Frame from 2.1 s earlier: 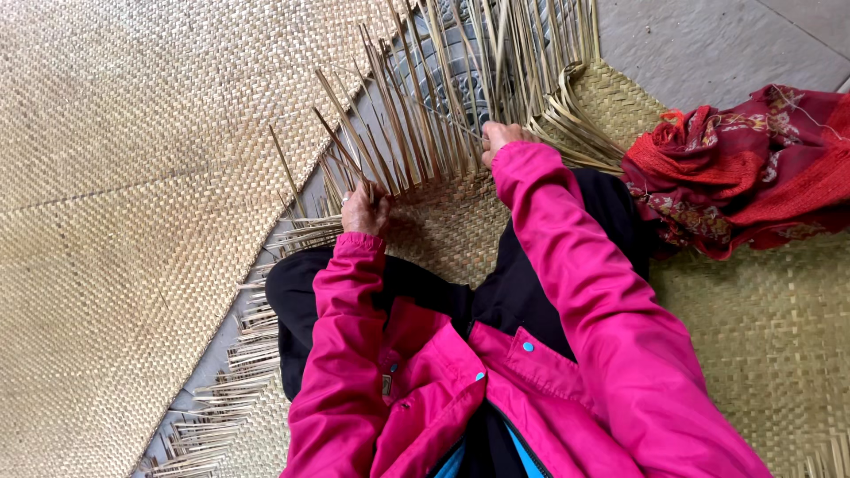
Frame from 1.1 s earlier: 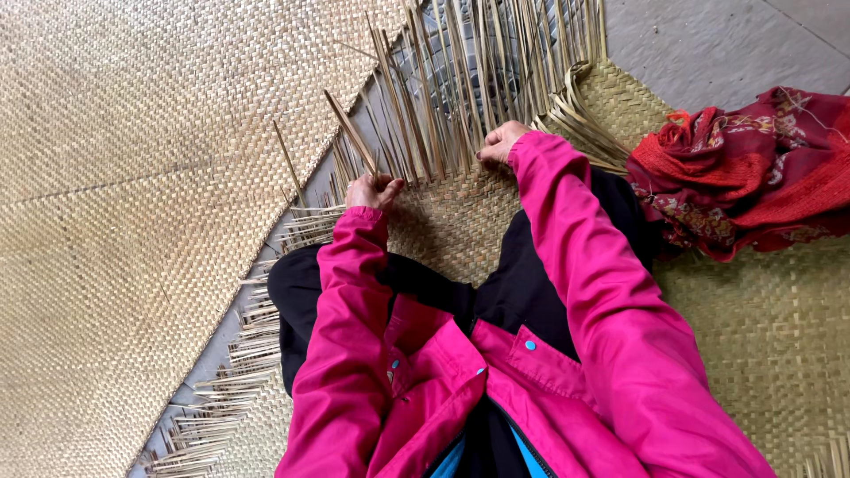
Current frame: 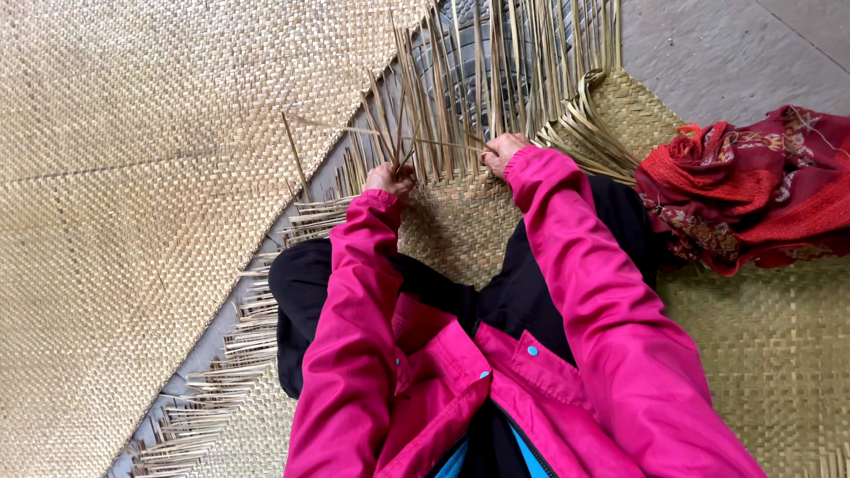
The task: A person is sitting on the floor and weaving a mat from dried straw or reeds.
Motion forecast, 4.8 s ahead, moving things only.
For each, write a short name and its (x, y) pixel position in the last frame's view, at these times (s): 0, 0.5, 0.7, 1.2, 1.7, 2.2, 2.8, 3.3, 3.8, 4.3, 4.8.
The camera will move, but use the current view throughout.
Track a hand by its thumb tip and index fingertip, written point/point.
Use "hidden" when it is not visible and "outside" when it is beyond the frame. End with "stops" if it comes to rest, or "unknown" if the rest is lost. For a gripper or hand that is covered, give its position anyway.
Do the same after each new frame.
bunch of dried reed strands: (449, 130) (446, 129) (449, 125) (443, 125) (433, 130) (439, 119) (449, 127) (486, 143) (484, 152) (445, 139) (486, 137)
left hand: (413, 182)/(416, 176) (423, 182)/(418, 185) (417, 177)/(410, 172) (422, 177)/(420, 172) (419, 178)/(413, 177) (416, 158)/(416, 156) (439, 179)/(426, 175) (451, 179)/(446, 166) (431, 154)/(434, 155) (457, 182)/(447, 184) (456, 182)/(451, 170)
right hand: (488, 160)/(487, 171) (480, 156)/(482, 158) (482, 146)/(488, 145) (466, 156)/(465, 163) (466, 158)/(470, 166) (461, 159)/(470, 160) (468, 159)/(468, 155) (569, 146)/(566, 146) (586, 153)/(557, 162) (400, 184)/(406, 209) (478, 121)/(463, 154)

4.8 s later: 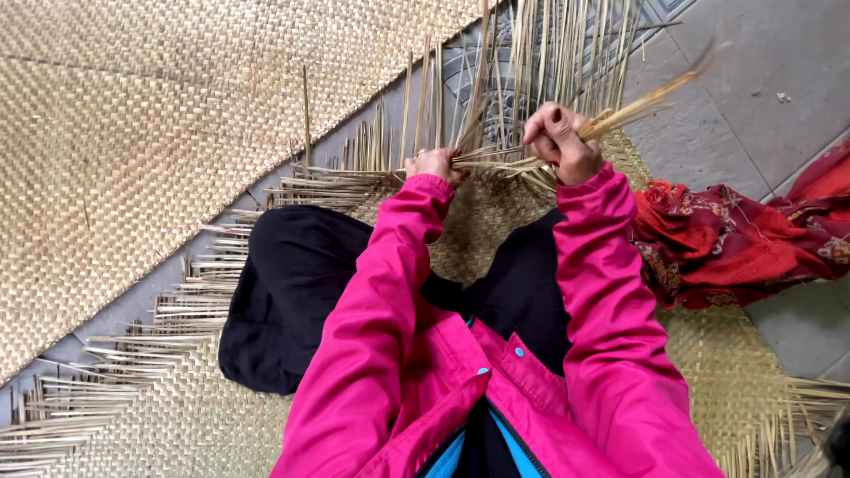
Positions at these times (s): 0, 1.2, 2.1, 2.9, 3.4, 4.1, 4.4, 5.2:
bunch of dried reed strands: (511, 139) (462, 123) (469, 121) stops
left hand: (462, 178)/(459, 166) (446, 174)/(451, 172) (382, 147)/(379, 153) (402, 166)/(400, 155) (390, 162)/(393, 161) (371, 177)/(367, 160) (375, 170)/(373, 158) (395, 157)/(393, 151)
right hand: (551, 110)/(521, 138) (463, 131)/(458, 170) (468, 222)/(483, 178) (443, 203)/(459, 162) (423, 196)/(463, 159) (411, 223)/(424, 186) (408, 206)/(422, 165) (546, 175)/(548, 177)

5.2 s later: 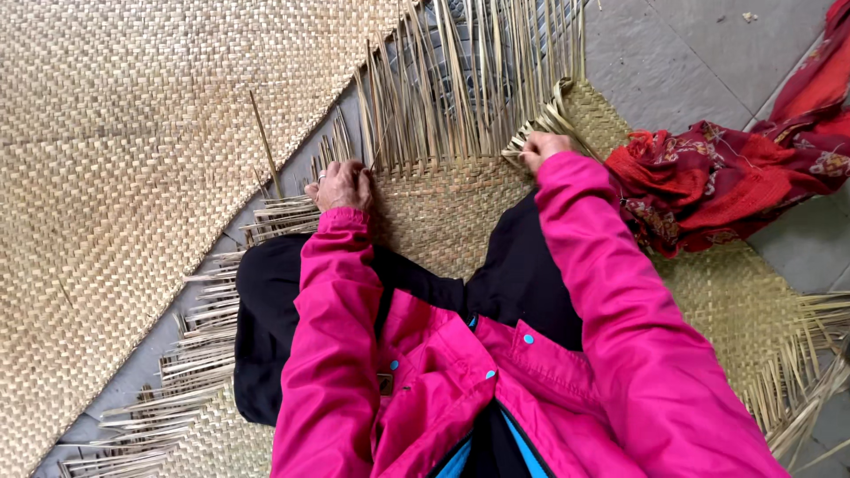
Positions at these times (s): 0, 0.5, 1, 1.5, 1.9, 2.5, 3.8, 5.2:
single long pale reed strand: (551, 139) (534, 194) (485, 189) (593, 92) (555, 66) (574, 72) (532, 70) (547, 70)
left hand: (364, 174)/(361, 168) (375, 174)/(369, 179) (375, 179)/(370, 171) (385, 165)/(380, 169) (384, 179)/(379, 173) (385, 163)/(382, 171) (392, 181)/(386, 173) (414, 162)/(396, 175)
right hand: (522, 157)/(525, 158) (471, 229)/(449, 220) (478, 145)/(473, 149) (496, 136)/(491, 136) (483, 149)/(484, 145) (491, 136)/(492, 136) (470, 137)/(477, 153) (477, 141)/(479, 145)

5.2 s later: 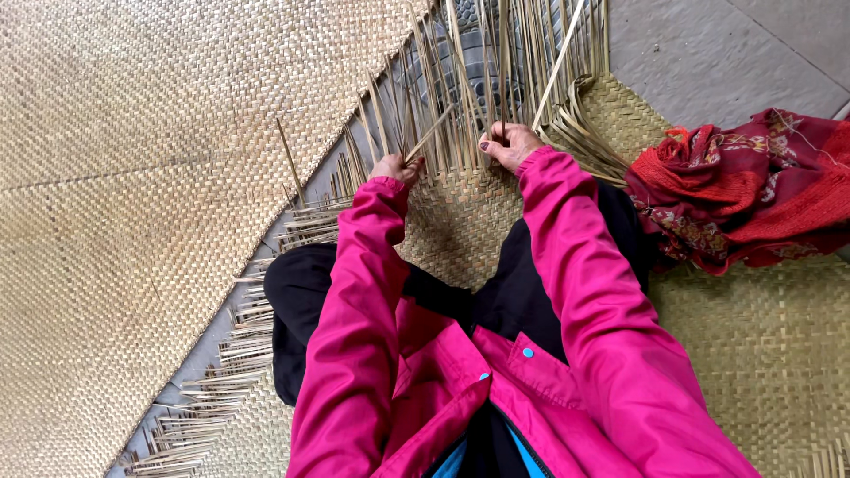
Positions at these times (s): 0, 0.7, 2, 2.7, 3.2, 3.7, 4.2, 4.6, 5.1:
bunch of dried reed strands: (449, 126) (445, 123) (460, 112) (435, 132) (449, 136) (443, 126) stops
single long pale reed strand: (558, 64) (547, 65) (552, 54) (534, 69) hidden hidden hidden hidden hidden
left hand: (429, 166)/(415, 179) (411, 160)/(416, 161) (444, 148)/(444, 159) (437, 180)/(435, 174) (436, 176)/(442, 169) (387, 165)/(396, 155) (385, 191)/(382, 181) (391, 189)/(388, 180) (380, 179)/(377, 175)
right hand: (480, 145)/(483, 148) (479, 149)/(484, 165) (487, 127)/(482, 133) (457, 157)/(460, 153) (476, 141)/(468, 150) (484, 78)/(501, 39) (475, 180)/(475, 166) (475, 190)/(476, 173) (523, 180)/(526, 165)

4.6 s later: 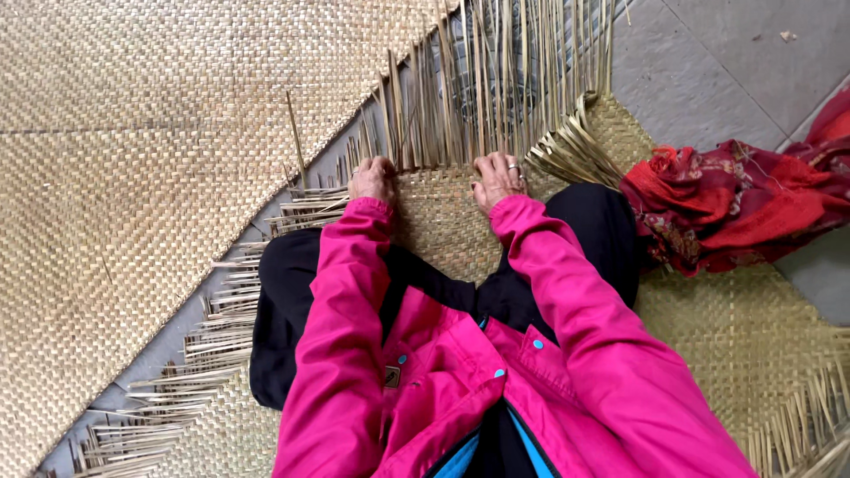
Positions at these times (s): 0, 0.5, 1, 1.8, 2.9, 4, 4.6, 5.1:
left hand: (386, 181)/(384, 172) (378, 169)/(374, 165) (388, 169)/(382, 173) (383, 176)/(381, 168) (375, 172)/(373, 165) (370, 178)/(377, 166) (385, 175)/(386, 171) (397, 164)/(390, 167)
right hand: (473, 187)/(476, 171) (517, 181)/(521, 168) (451, 219)/(426, 199) (514, 145)/(507, 144) (503, 149)/(491, 149) (483, 155)/(487, 156) (490, 152)/(488, 148) (486, 155)/(482, 154)

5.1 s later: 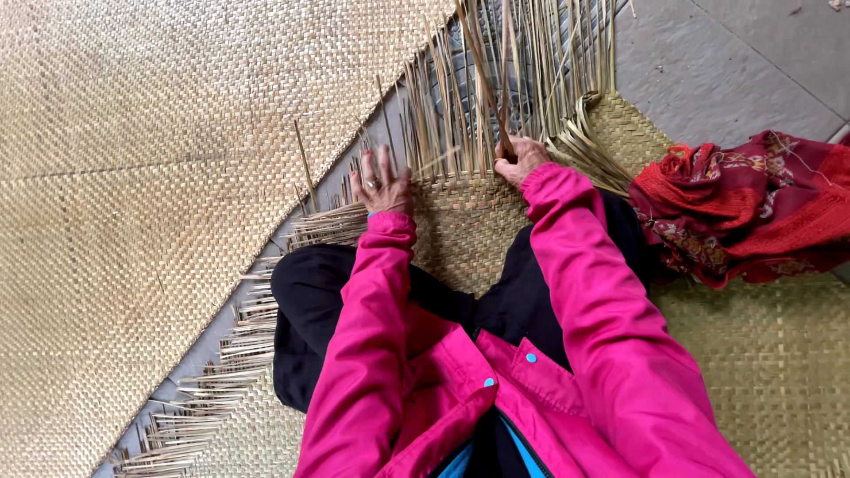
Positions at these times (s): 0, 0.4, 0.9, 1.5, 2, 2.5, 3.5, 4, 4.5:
bunch of dried reed strands: (458, 126) (456, 130) (461, 127) (459, 129) (464, 128) (457, 131) (472, 122) (463, 121) (475, 120)
left hand: (410, 176)/(403, 179) (415, 178)/(413, 180) (420, 195)/(426, 184) (431, 198)/(447, 177) (423, 181)/(424, 169) (415, 179)/(415, 176) (434, 173)/(428, 166) (437, 180)/(433, 180) (441, 173)/(436, 163)

